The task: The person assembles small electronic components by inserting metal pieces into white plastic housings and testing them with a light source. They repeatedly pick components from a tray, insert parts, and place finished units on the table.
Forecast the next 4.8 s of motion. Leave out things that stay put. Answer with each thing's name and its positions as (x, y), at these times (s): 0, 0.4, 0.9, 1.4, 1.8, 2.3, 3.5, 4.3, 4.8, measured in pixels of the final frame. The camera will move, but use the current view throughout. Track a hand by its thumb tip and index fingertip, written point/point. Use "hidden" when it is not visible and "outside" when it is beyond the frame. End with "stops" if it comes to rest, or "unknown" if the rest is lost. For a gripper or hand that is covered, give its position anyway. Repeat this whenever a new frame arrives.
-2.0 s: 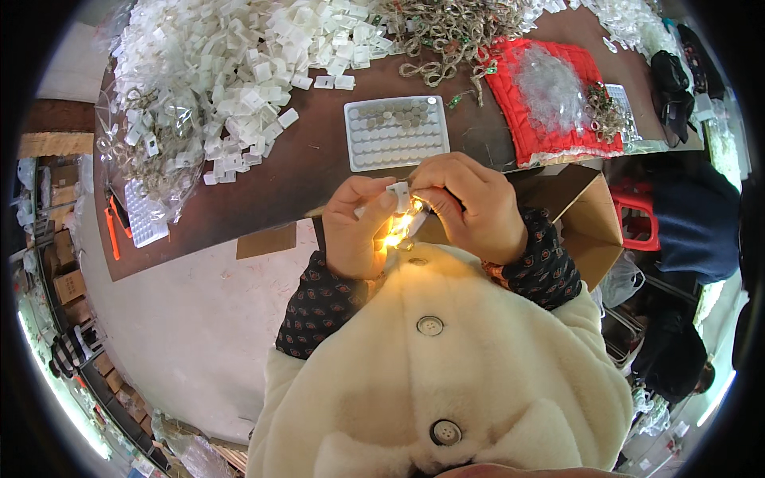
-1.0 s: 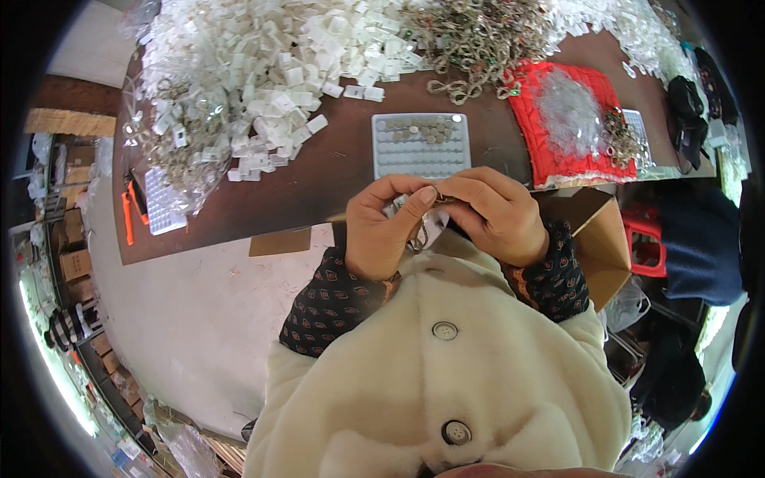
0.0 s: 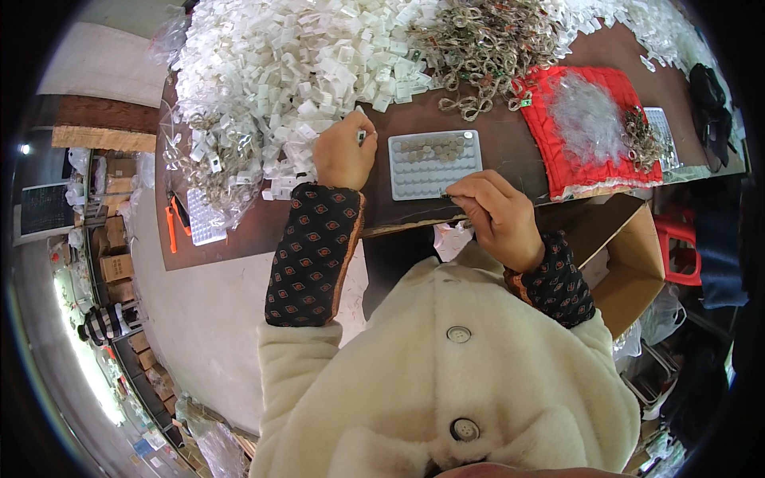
white battery case with LED string: (361, 137) (348, 198) (362, 225) (358, 238) (352, 243) (340, 246) (366, 255) (373, 233) (371, 236)
LED wire bundle with green circuit board: (447, 195) (414, 175) (370, 210) (368, 230) (369, 237) (343, 248) (385, 252) (385, 232) (414, 248)
white hinged plastic housing: (360, 112) (368, 169) (381, 199) (365, 209) (360, 214) (349, 209) (384, 206) (374, 204) (378, 211)
left hand: (374, 134)/(366, 131) (374, 189)/(367, 188) (379, 223)/(371, 204) (381, 232)/(369, 218) (380, 235)/(359, 224) (363, 234)/(351, 222) (383, 239)/(385, 217) (390, 229)/(377, 215) (389, 228)/(369, 216)
right hand: (462, 199)/(457, 191) (424, 180)/(418, 168) (395, 208)/(389, 197) (399, 225)/(391, 214) (399, 239)/(385, 222) (379, 231)/(369, 221) (415, 240)/(397, 232) (414, 238)/(399, 219) (414, 236)/(400, 210)

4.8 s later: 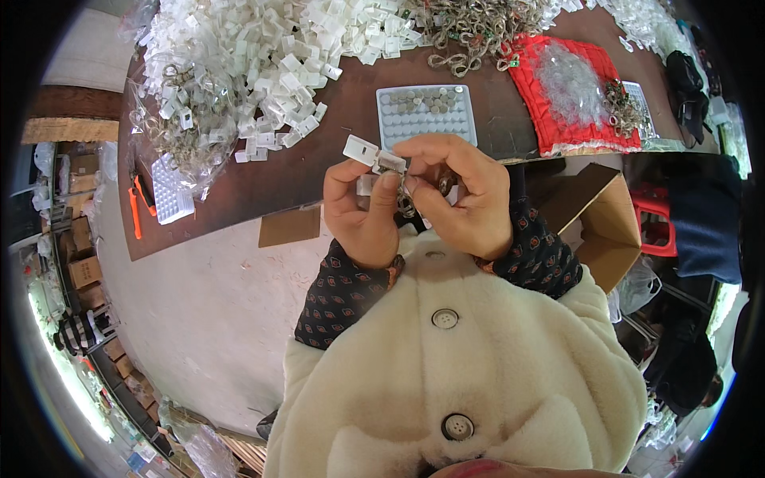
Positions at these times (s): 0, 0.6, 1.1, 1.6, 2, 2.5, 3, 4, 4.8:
white battery case with LED string: (366, 186) (361, 189) (396, 211) (398, 216) (405, 216) (409, 220) (400, 214) (398, 211) (406, 230)
LED wire bundle with green circuit board: (430, 183) (416, 182) (386, 181) (390, 183) (397, 175) (404, 178) (392, 167) hidden hidden
white hinged plastic housing: (375, 157) (366, 158) (374, 159) (378, 155) (384, 146) (391, 149) (382, 148) (373, 150) (384, 179)
left hand: (386, 176)/(364, 164) (369, 178)/(365, 168) (368, 175)/(372, 169) (369, 174)/(375, 164) (384, 175)/(377, 157) (386, 173)/(385, 158) (373, 165)/(375, 156) (364, 168)/(373, 159) (368, 176)/(384, 165)
right hand: (416, 182)/(402, 152) (398, 196)/(392, 170) (455, 120)/(450, 108) (442, 111)/(440, 103) (415, 167)/(403, 152) (418, 161)/(408, 138) (429, 134)/(414, 114) (400, 171)/(386, 155) (399, 189)/(391, 179)

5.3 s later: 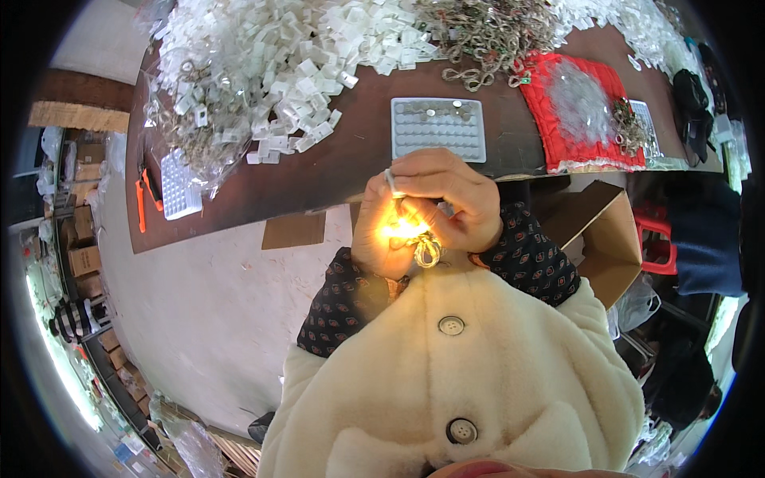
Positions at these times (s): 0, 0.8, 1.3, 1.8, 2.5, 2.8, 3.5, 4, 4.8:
white battery case with LED string: (412, 235) (465, 224) (470, 235) (439, 229) (429, 227) (432, 226) hidden hidden hidden
white hinged plastic housing: (393, 185) (457, 179) (461, 181) (428, 182) (419, 183) (423, 179) hidden hidden hidden
left hand: (376, 180)/(406, 173) (446, 174)/(456, 170) (444, 177)/(450, 165) (414, 182)/(418, 170) (409, 177)/(409, 168) (413, 177)/(417, 171) (180, 93)/(160, 83) (328, 144)/(321, 126) (419, 208)/(425, 197)
right hand: (414, 199)/(404, 185) (562, 148)/(567, 142) (517, 162)/(515, 157) (444, 182)/(442, 175) (430, 182)/(422, 167) (437, 184)/(430, 169) (453, 190)/(448, 163) (435, 192)/(431, 168) (456, 168)/(453, 155)

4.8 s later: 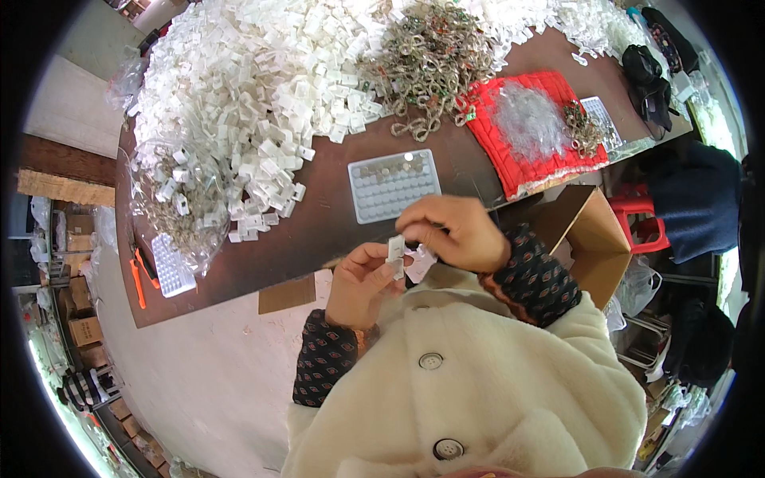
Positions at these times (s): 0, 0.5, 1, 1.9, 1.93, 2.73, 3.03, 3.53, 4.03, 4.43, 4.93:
white hinged plastic housing: (396, 255) (378, 242) (388, 234) (357, 248) (356, 249) (376, 259) (369, 250) (346, 246) (340, 253) (334, 255) (332, 258)
LED wire bundle with green circuit board: hidden (433, 60) (474, 129) (401, 249) (401, 249) (394, 271) (392, 261) (382, 271) (394, 263) (384, 261) (380, 260)
left hand: (387, 264)/(392, 252) (372, 253)/(372, 243) (383, 247)/(388, 232) (367, 264)/(352, 250) (366, 265)/(351, 252) (385, 275)/(371, 266) (378, 268)/(366, 257) (361, 266)/(350, 265) (356, 266)/(338, 269) (345, 268)/(328, 266) (344, 276)/(325, 271)
right hand: (414, 222)/(408, 210) (424, 59)/(429, 48) (478, 114)/(458, 111) (409, 251)/(401, 239) (411, 250)/(404, 239) (400, 270)/(390, 265) (401, 262)/(391, 258) (389, 299)/(366, 269) (383, 270)/(383, 254) (369, 267)/(369, 241) (372, 268)/(367, 244)

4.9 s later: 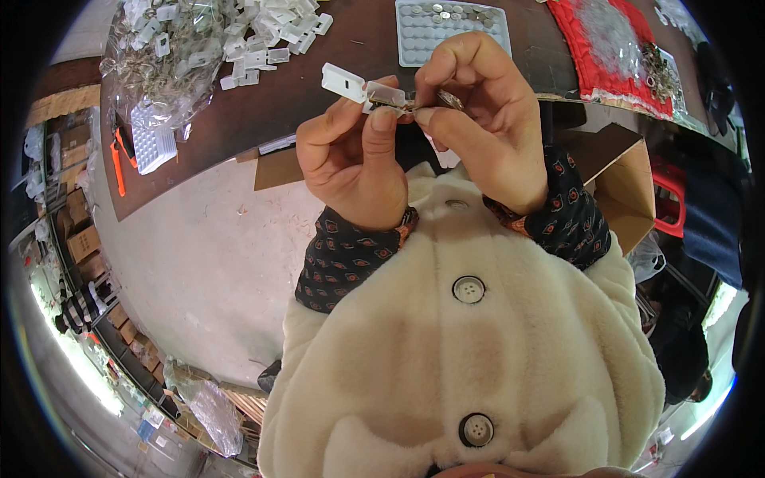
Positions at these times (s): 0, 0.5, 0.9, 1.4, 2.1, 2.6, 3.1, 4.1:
white hinged plastic housing: (365, 90) (353, 95) (364, 84) (415, 68) (390, 65) (392, 58) (389, 62) (375, 59)
LED wire bundle with green circuit board: (440, 102) (424, 116) (430, 114) (437, 113) (414, 105) (415, 108) (419, 126) (398, 113)
left hand: (379, 119)/(351, 108) (344, 125)/(343, 111) (361, 113)/(353, 99) (408, 99)/(406, 85) (385, 82)/(385, 78) (385, 77)/(383, 68) (380, 93)/(378, 73) (362, 79)/(366, 66)
right hand: (424, 114)/(428, 73) (406, 131)/(418, 94) (425, 152)/(420, 118) (457, 86)/(448, 68) (456, 30)/(445, 23) (459, 33)/(455, 23) (428, 80)/(408, 67) (422, 14)/(412, 1)

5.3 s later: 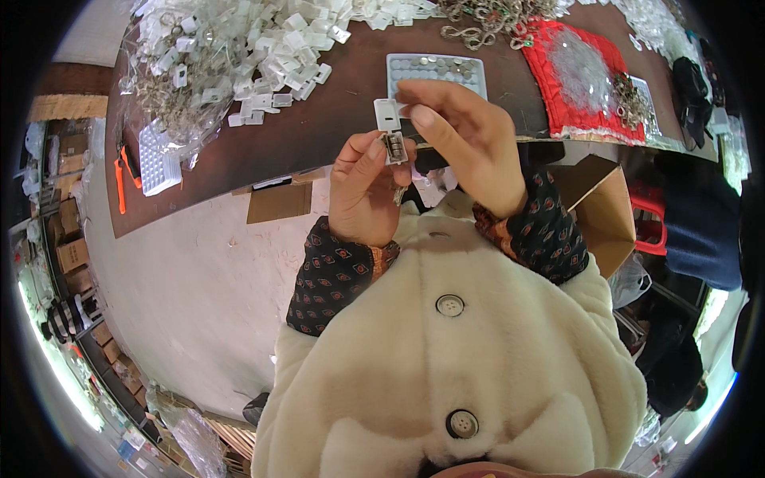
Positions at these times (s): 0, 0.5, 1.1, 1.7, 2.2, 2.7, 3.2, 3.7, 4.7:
white hinged plastic housing: (391, 130) (400, 152) (412, 150) (427, 142) (456, 148) (425, 155) (404, 141) (373, 132) hidden
LED wire bundle with green circuit board: (399, 191) (409, 196) (413, 185) (432, 176) (445, 184) (423, 176) (402, 168) (373, 167) hidden
LED wire bundle with green circuit board: hidden hidden hidden hidden hidden hidden hidden (469, 16) (351, 82)
left hand: (368, 149)/(382, 141) (372, 148)/(394, 131) (379, 145)/(404, 138) (410, 138)/(412, 146) (430, 141)/(441, 135) (413, 159)/(410, 142) (385, 139)/(399, 119) (375, 130)/(386, 122) (338, 92)/(338, 88)
right hand: (415, 120)/(402, 99) (420, 168)/(411, 159) (446, 174)/(443, 152) (559, 98)/(561, 96) (486, 137)/(484, 123) (447, 156)/(439, 138) (451, 89)/(447, 77) (467, 15)/(473, 7) (370, 101)/(366, 86)

